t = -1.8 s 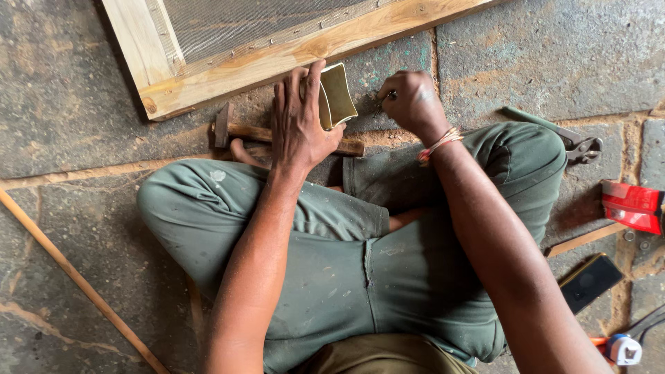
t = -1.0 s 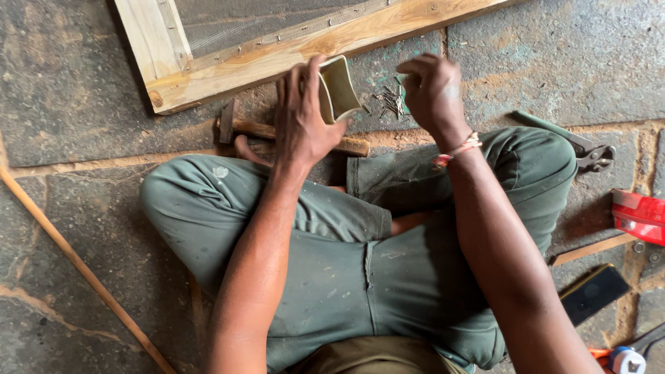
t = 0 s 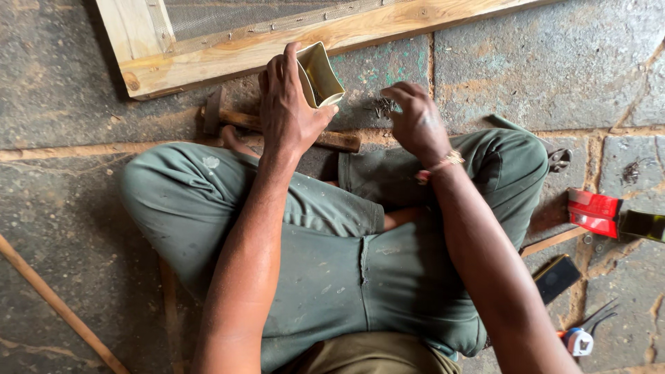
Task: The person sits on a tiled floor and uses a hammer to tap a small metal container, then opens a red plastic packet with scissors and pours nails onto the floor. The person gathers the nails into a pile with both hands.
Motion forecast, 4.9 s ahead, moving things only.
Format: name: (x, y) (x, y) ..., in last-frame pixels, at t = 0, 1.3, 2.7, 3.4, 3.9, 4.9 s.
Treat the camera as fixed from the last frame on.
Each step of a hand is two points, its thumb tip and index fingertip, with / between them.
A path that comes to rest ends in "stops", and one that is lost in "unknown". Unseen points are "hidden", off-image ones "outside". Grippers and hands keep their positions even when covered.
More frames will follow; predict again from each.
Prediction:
beige open rectangular container: (318, 76) (350, 90) (334, 81) (339, 83) (353, 83) (362, 100)
left hand: (332, 108)/(293, 39) (349, 120)/(336, 51) (344, 113)/(314, 50) (347, 116)/(316, 51) (362, 110)/(343, 53) (368, 128)/(358, 65)
right hand: (392, 111)/(384, 94) (393, 101)/(383, 104) (387, 114)/(388, 108) (381, 114)/(382, 110) (392, 124)/(390, 123) (403, 112)/(405, 114)

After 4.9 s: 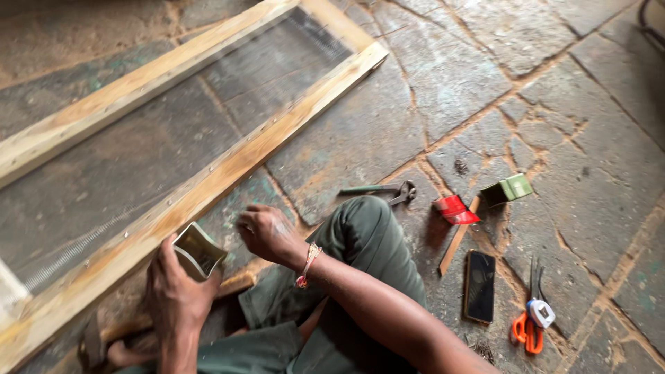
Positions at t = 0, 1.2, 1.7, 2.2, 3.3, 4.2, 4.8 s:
beige open rectangular container: (197, 251) (189, 250) (172, 249) (169, 250) (172, 247) (173, 248) (179, 241)
left hand: (222, 265)/(172, 232) (210, 262)/(156, 239) (198, 267)/(131, 242) (194, 265)/(124, 243) (197, 263)/(129, 238) (198, 264)/(130, 239) (199, 262)/(152, 232)
right hand: (242, 229)/(245, 229) (234, 218)/(230, 211) (241, 231)/(244, 229) (223, 230)/(215, 224) (268, 222)/(271, 230) (225, 235)/(224, 230) (203, 248)/(182, 213)

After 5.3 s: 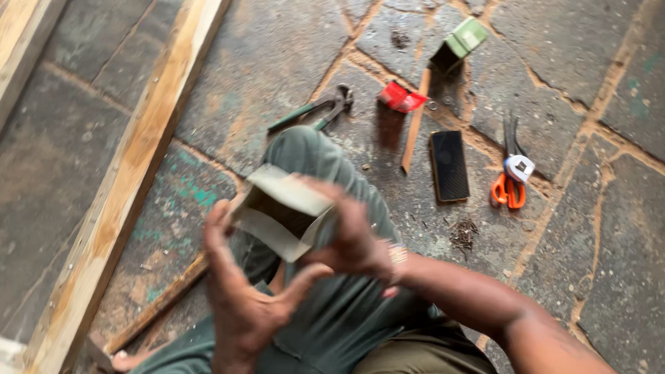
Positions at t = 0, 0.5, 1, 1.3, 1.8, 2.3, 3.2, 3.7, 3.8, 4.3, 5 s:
beige open rectangular container: (281, 212) (495, 98) (487, 101) stops
red plastic packet: (401, 99) (401, 99) (422, 96) (436, 159) (438, 200) (441, 190) (537, 93) (522, 73) (523, 73) (522, 89) (516, 87)
left hand: (317, 270)/(224, 211) (295, 256)/(253, 224) (357, 224)/(332, 194) (444, 178)/(418, 136) (442, 180)/(437, 182) (448, 203)/(432, 208) (287, 203)/(279, 192) (237, 218)/(228, 213) (236, 218)/(228, 213) (239, 217)/(230, 212) (236, 224)/(228, 219)
right hand: (289, 254)/(308, 184) (479, 109)/(548, 93) (438, 93)/(432, 87) (468, 149)/(460, 147) (461, 179)/(453, 176) (469, 204)/(451, 161) (534, 104)/(553, 85) (528, 78)/(537, 57) (531, 77)/(539, 57) (541, 94)/(535, 92) (531, 89)/(527, 86)

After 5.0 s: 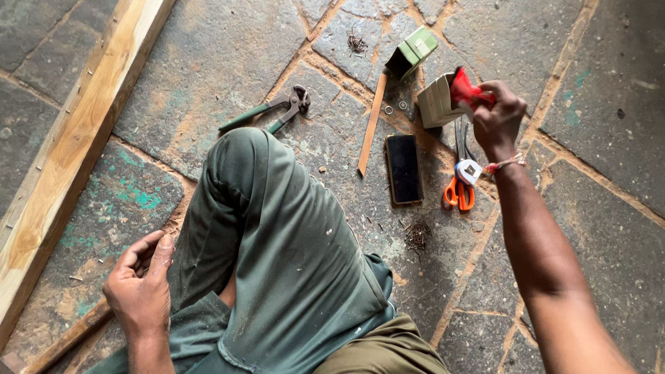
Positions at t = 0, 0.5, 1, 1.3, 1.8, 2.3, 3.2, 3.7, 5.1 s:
red plastic packet: (468, 90) (467, 90) (475, 100) (464, 95) (486, 92) (479, 94) (475, 88) (464, 85) (443, 95)
right hand: (482, 93)/(477, 90) (487, 88)/(480, 85) (495, 101)/(493, 102) (470, 98)/(471, 89) (502, 99)/(496, 93) (492, 102)/(488, 99) (495, 85)/(485, 88) (478, 86)/(470, 83) (464, 91)/(457, 93)

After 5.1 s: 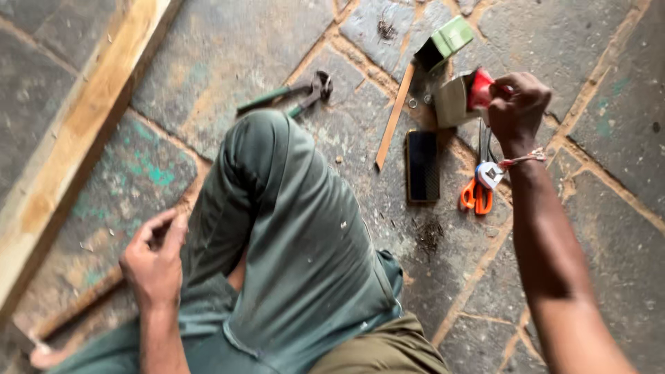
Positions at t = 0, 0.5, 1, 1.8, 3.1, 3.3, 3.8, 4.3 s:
red plastic packet: (480, 89) (487, 83) (489, 81) (488, 86) (470, 96) (466, 93) (472, 93) (466, 91)
right hand: (504, 88)/(496, 89) (506, 90)/(503, 90) (505, 87)/(507, 89) (513, 90)/(503, 86) (483, 99)/(485, 101) (483, 101)/(482, 104) (493, 97)/(486, 98) (475, 88)/(482, 98)

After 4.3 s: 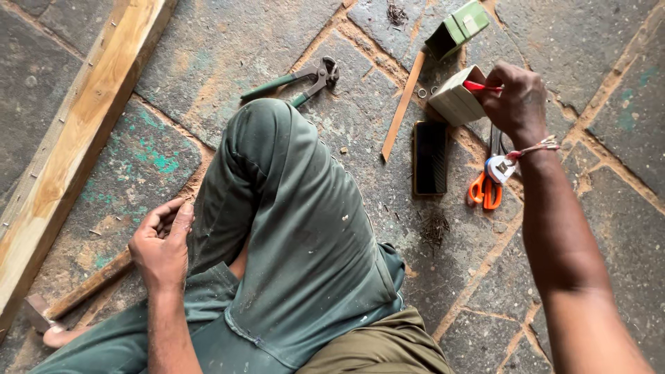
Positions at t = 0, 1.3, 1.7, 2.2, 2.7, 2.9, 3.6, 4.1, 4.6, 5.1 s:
red plastic packet: (478, 87) (481, 97) (481, 100) (480, 95) (487, 91) (487, 98) (512, 97) (496, 130) (412, 176) (372, 198)
left hand: (187, 207)/(181, 201) (186, 211)/(182, 205) (184, 209)/(180, 203) (183, 208)/(177, 202) (182, 208)/(176, 203) (181, 203)/(177, 197) (180, 211)/(175, 204) (251, 193)/(240, 180) (383, 193)/(382, 184) (352, 199)/(349, 200)
right hand: (487, 84)/(495, 94) (505, 93)/(495, 90) (507, 91)/(493, 90) (503, 76)/(488, 86) (501, 84)/(490, 87) (493, 86)/(490, 89) (519, 88)/(516, 81) (518, 131)/(528, 118) (435, 177)/(438, 159) (384, 197)/(383, 184)

